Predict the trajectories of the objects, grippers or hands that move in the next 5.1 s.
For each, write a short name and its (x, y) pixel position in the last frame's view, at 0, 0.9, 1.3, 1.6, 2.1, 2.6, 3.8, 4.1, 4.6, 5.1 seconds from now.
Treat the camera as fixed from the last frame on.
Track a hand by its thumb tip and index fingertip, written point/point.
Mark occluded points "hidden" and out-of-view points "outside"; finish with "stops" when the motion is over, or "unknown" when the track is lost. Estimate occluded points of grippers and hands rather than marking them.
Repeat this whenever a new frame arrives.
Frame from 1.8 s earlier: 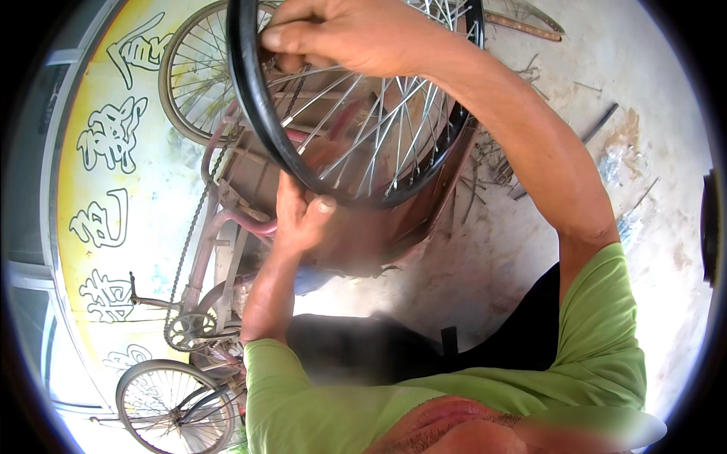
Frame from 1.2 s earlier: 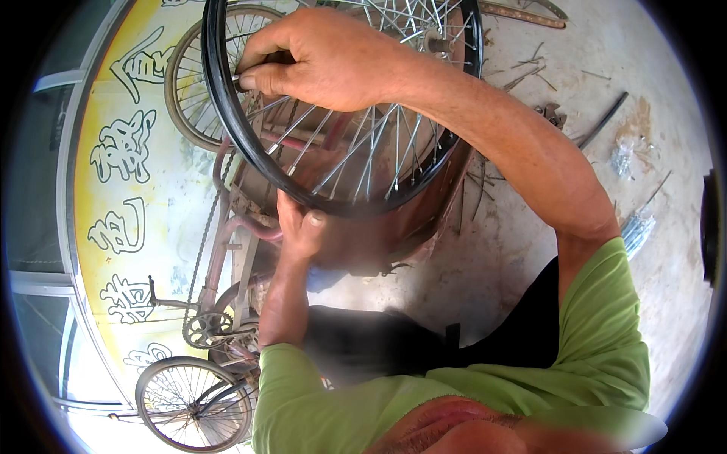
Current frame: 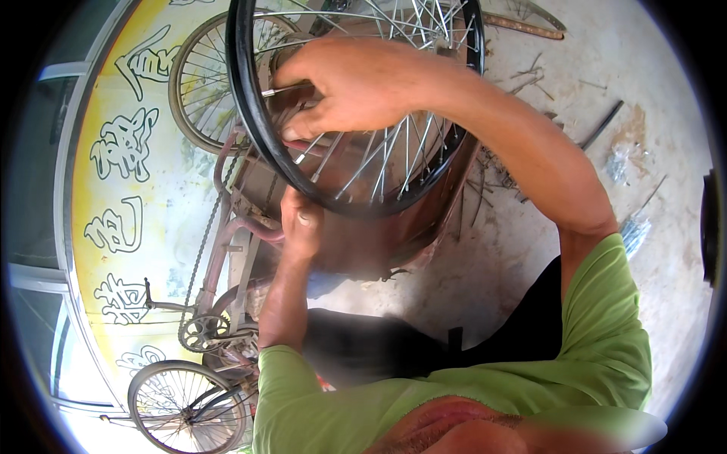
left hand: (303, 211)/(322, 164) (318, 214)/(330, 166) (322, 207)/(332, 164) (322, 213)/(333, 165) (323, 211)/(333, 164) (325, 210)/(335, 163) (327, 208)/(331, 165) (327, 208)/(330, 162) (336, 213)/(329, 163) (363, 205)/(309, 143)
right hand: (286, 117)/(288, 96) (268, 29)/(280, 32) (267, 32)/(278, 34) (260, 43)/(263, 40) (260, 49)/(262, 39) (270, 51)/(267, 38) (268, 47)/(267, 35) (266, 48)/(267, 32) (276, 79)/(273, 55) (315, 153)/(299, 135)

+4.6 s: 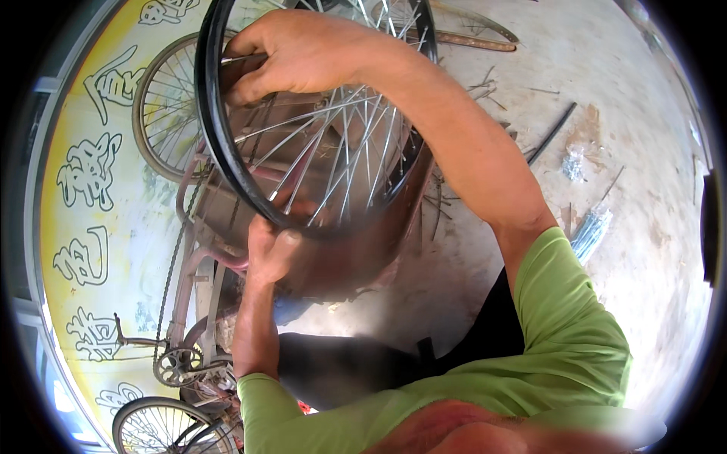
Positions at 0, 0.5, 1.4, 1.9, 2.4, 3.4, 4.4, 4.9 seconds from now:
left hand: (298, 235)/(289, 187) (324, 226)/(269, 167) (329, 228)/(281, 173) (326, 226)/(279, 172) (322, 222)/(280, 178) (327, 231)/(281, 181) (300, 237)/(240, 166) (310, 230)/(248, 166)
right hand: (238, 104)/(235, 80) (276, 177)/(260, 160) (291, 184)/(278, 170) (290, 185)/(280, 173) (284, 190)/(271, 167) (258, 157)/(246, 139) (245, 93)/(246, 85) (252, 126)/(254, 118)

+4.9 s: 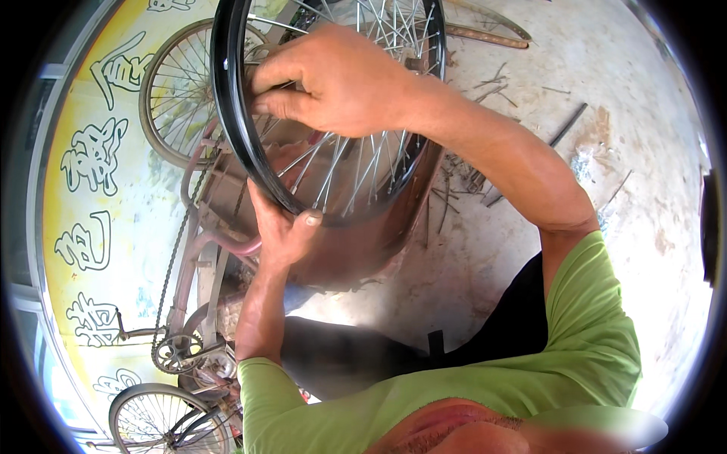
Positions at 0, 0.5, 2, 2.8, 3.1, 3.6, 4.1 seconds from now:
left hand: (320, 216)/(257, 150) (323, 221)/(271, 150) (335, 225)/(289, 157) (339, 226)/(301, 161) stops
right hand: (265, 107)/(267, 99) (269, 62)/(269, 44) (260, 90)/(263, 81) (246, 100)/(240, 101) (249, 100)/(243, 89) (247, 102)/(239, 89) (249, 99)/(243, 95)

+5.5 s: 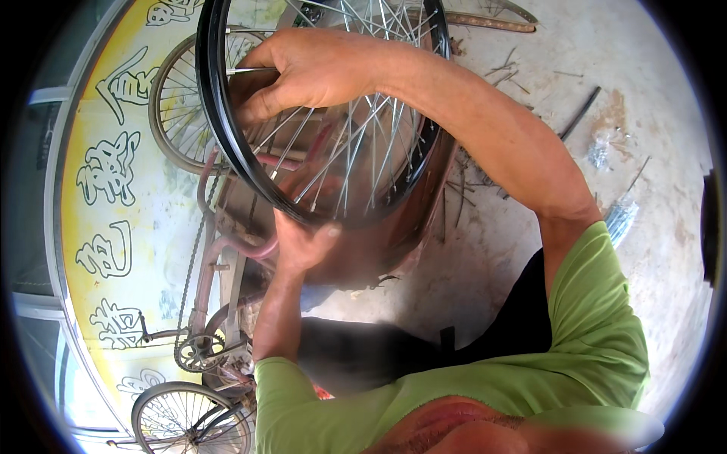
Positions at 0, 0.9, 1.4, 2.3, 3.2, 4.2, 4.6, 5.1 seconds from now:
left hand: (341, 232)/(298, 165) (287, 220)/(246, 156) (307, 209)/(248, 154) (311, 204)/(252, 145) (312, 202)/(257, 154) (301, 205)/(246, 163) (304, 204)/(248, 163) (304, 199)/(250, 161)
right hand: (242, 123)/(241, 107) (256, 81)/(263, 61) (253, 88)/(256, 79) (276, 117)/(260, 99) (266, 134)/(256, 125) (259, 145)/(250, 135) (260, 146)/(253, 137) (259, 141)/(248, 132)

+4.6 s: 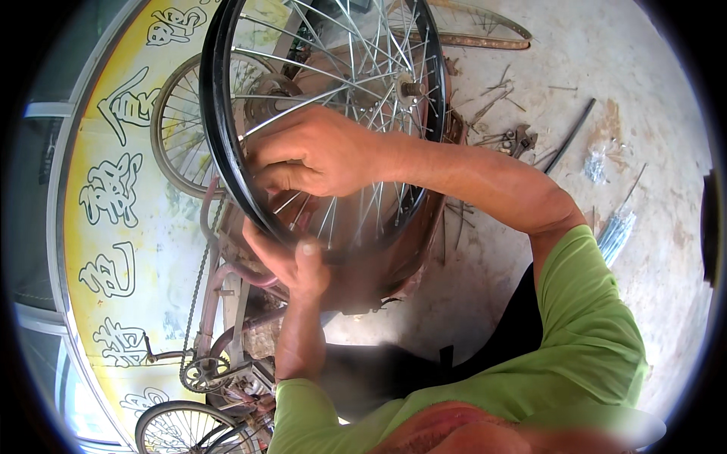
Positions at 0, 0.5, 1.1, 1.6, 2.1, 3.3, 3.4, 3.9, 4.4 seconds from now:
black-rimmed spoked wheel: (326, 111) (324, 122) (323, 122) (324, 130) (303, 129) (318, 126) (319, 124) stops
left hand: (308, 242)/(252, 198) (308, 237)/(253, 196) (301, 236)/(241, 193) (312, 231)/(255, 195) (327, 230)/(267, 184) (311, 235)/(254, 197) (309, 235)/(255, 197) stops
right hand: (264, 187)/(256, 176) (263, 182)/(251, 171) (261, 178)/(248, 168) (271, 175)/(259, 160) (277, 168)/(267, 155) (271, 184)/(263, 174) (271, 188)/(266, 175) (271, 181)/(263, 172) (270, 181)/(273, 169)

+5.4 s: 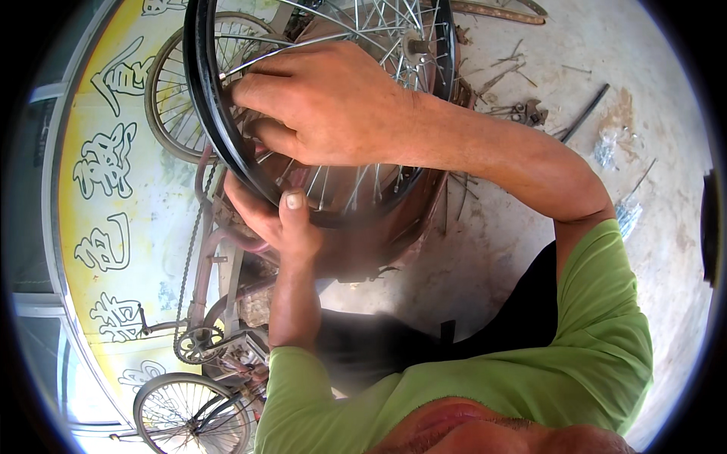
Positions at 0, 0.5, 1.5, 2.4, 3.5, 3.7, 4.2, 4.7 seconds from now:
black-rimmed spoked wheel: (324, 79) (328, 73) (331, 65) (323, 60) (321, 52) (324, 49) (339, 40) (347, 36)
left hand: (291, 188)/(234, 149) (290, 186)/(234, 147) (261, 230)/(220, 153) (278, 207)/(213, 135) (279, 200)/(217, 134) (276, 199)/(215, 136) (274, 197)/(211, 134) (264, 189)/(210, 134)
right hand: (263, 125)/(256, 104) (258, 125)/(256, 109) (236, 87)/(241, 84) (257, 121)/(242, 109) (261, 118)/(252, 106) (261, 115)/(252, 104) (260, 110)/(267, 103) (258, 113)/(265, 101)

